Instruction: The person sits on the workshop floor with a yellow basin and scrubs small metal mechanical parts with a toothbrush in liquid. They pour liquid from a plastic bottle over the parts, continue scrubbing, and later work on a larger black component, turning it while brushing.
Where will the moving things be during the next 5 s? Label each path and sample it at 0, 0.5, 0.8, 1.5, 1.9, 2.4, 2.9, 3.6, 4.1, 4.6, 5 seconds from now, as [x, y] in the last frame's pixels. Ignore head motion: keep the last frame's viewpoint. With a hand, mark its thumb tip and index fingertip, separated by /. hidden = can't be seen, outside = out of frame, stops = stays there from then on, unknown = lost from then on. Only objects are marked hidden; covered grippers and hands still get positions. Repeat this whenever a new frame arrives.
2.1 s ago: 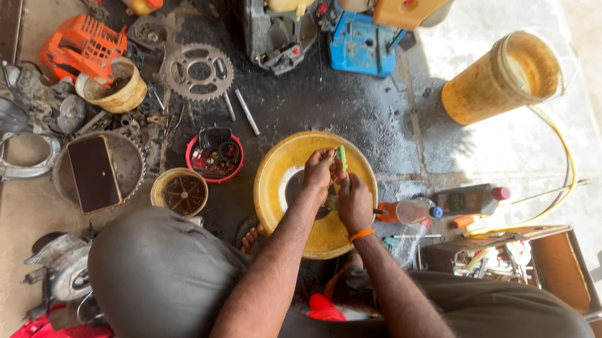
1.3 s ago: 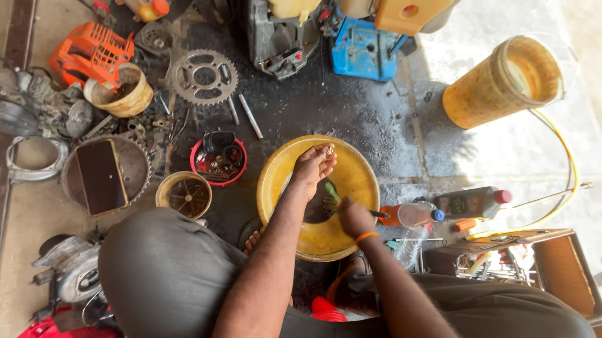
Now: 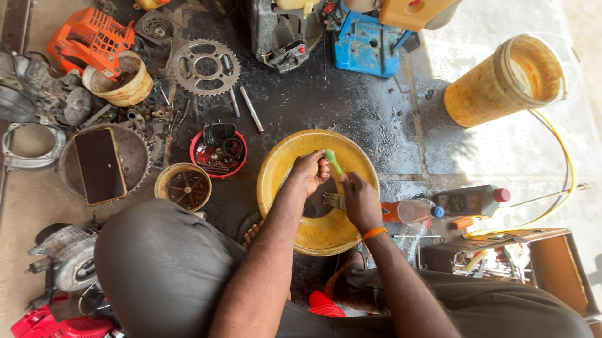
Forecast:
green toothbrush: [337, 166] [337, 165] [332, 168] [325, 199] [344, 163] [340, 158] [336, 167] [339, 165] [335, 165] [337, 187] [319, 212]
right hand: [342, 178]/[343, 181] [339, 178]/[343, 183] [343, 177]/[345, 180] [331, 205]/[334, 201] [348, 173]/[341, 178] [343, 173]/[343, 172] [340, 179]/[340, 180] [347, 176]/[349, 176] [342, 178]/[342, 178] [341, 193]/[344, 192] [329, 213]/[329, 211]

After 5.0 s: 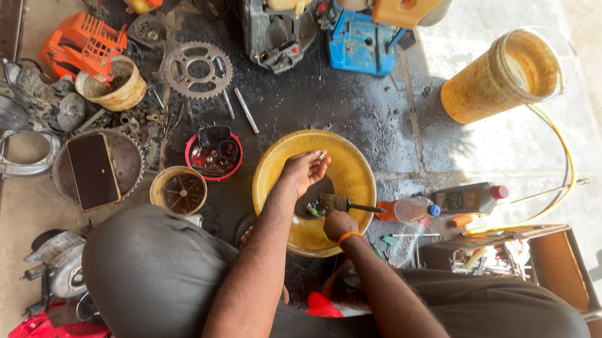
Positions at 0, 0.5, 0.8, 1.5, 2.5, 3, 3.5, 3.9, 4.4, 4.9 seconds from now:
green toothbrush: [317, 213] [334, 167] [331, 168] [328, 170] [324, 201] [337, 162] [326, 166] [327, 167] [331, 164] [337, 187]
right hand: [327, 214]/[327, 212] [341, 177]/[340, 181] [337, 178]/[339, 181] [332, 179]/[336, 182] [329, 204]/[335, 197] [344, 169]/[339, 178] [336, 174]/[337, 178] [336, 176]/[340, 181] [338, 172]/[341, 180] [338, 188]/[340, 190]

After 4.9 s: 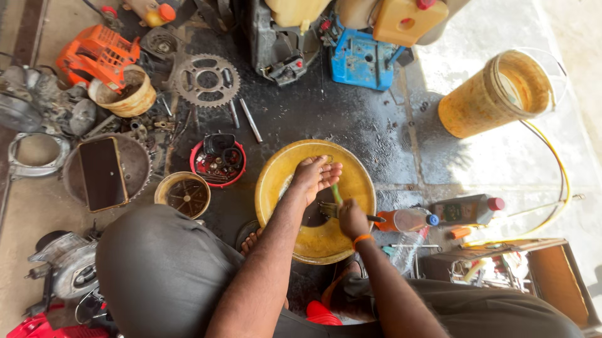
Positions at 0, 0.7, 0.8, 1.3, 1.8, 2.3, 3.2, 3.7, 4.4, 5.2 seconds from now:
green toothbrush: [337, 195] [343, 189] [348, 179] [347, 181] [346, 184] [348, 184] [341, 180] [340, 179] [347, 174] [336, 185]
small metal part: hidden [324, 164] [323, 163] [337, 174] [339, 173] [341, 172] [330, 168] [331, 167] [328, 167] [324, 167]
left hand: [323, 157]/[328, 159] [321, 158]/[325, 164] [322, 155]/[324, 165] [340, 170]/[335, 178] [339, 171]/[333, 178] [337, 171]/[343, 168] [306, 138]/[342, 146] [311, 138]/[347, 148] [337, 149]/[354, 151] [297, 128]/[343, 132]
right hand: [338, 197]/[341, 198] [351, 198]/[347, 196] [355, 189]/[355, 191] [359, 189]/[359, 185] [356, 190]/[358, 190] [353, 193]/[351, 194] [346, 191]/[349, 190] [346, 192]/[346, 190] [352, 186]/[346, 191] [346, 192]/[333, 203]

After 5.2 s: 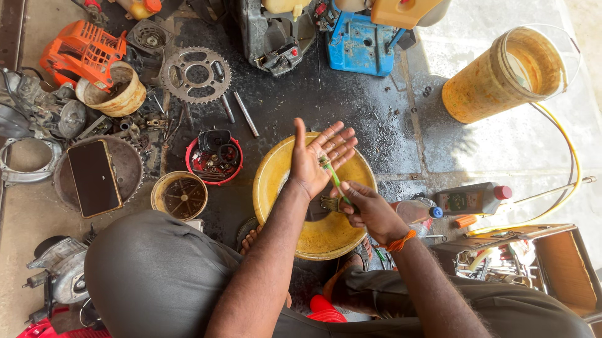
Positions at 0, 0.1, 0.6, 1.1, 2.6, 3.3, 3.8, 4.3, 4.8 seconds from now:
green toothbrush: [336, 179] [330, 182] [336, 173] [341, 167] [342, 177] [348, 179] stops
left hand: [293, 122]/[342, 124] [287, 122]/[340, 121] [286, 127]/[339, 123] [288, 127]/[339, 122] [338, 161]/[333, 168] [340, 164]/[343, 165] [340, 166]/[341, 169] [340, 163]/[347, 155] [339, 163]/[341, 167]
right hand: [346, 186]/[333, 198] [340, 188]/[330, 199] [346, 187]/[344, 185] [353, 182]/[351, 178] [350, 187]/[357, 183] [356, 187]/[362, 184] [356, 188]/[361, 185] [354, 187]/[352, 195] [355, 187]/[354, 196]

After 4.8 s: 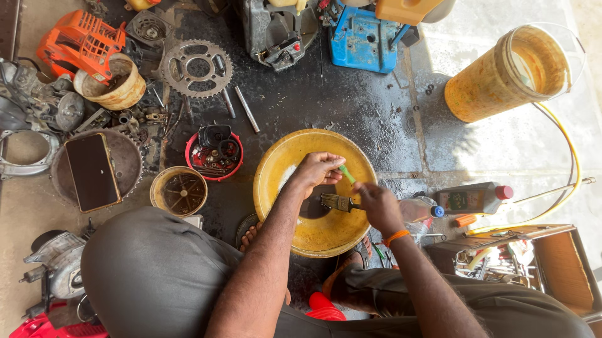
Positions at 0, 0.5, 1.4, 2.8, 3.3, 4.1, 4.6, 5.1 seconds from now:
green toothbrush: [349, 177] [322, 199] [337, 167] [345, 171] [335, 169] [336, 170] [319, 215] [328, 173]
left hand: [340, 160]/[342, 164] [316, 151]/[321, 154] [323, 151]/[323, 157] [323, 159]/[329, 162] [325, 152]/[326, 160] [325, 150]/[330, 156] [326, 154]/[326, 160] [321, 153]/[324, 154]
right hand: [356, 185]/[354, 194] [328, 202]/[334, 205] [348, 179]/[351, 178] [348, 181]/[351, 183] [346, 180]/[350, 179] [348, 182]/[352, 182] [328, 218]/[331, 215] [338, 181]/[342, 182]

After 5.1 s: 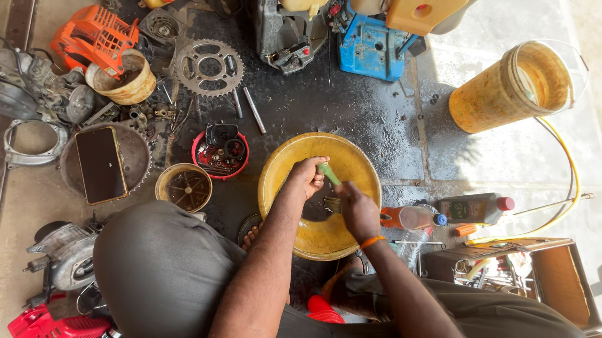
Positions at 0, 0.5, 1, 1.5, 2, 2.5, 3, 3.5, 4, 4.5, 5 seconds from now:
green toothbrush: [332, 177] [337, 175] [344, 173] [324, 215] [334, 170] [344, 174] [343, 182] [335, 190] [331, 178] stops
right hand: [342, 185]/[346, 187] [348, 185]/[350, 185] [348, 188]/[350, 185] [329, 219]/[333, 219] [349, 179]/[351, 179] [351, 183]/[353, 186] [348, 191]/[350, 197] [339, 196]/[339, 196] [344, 188]/[343, 188] stops

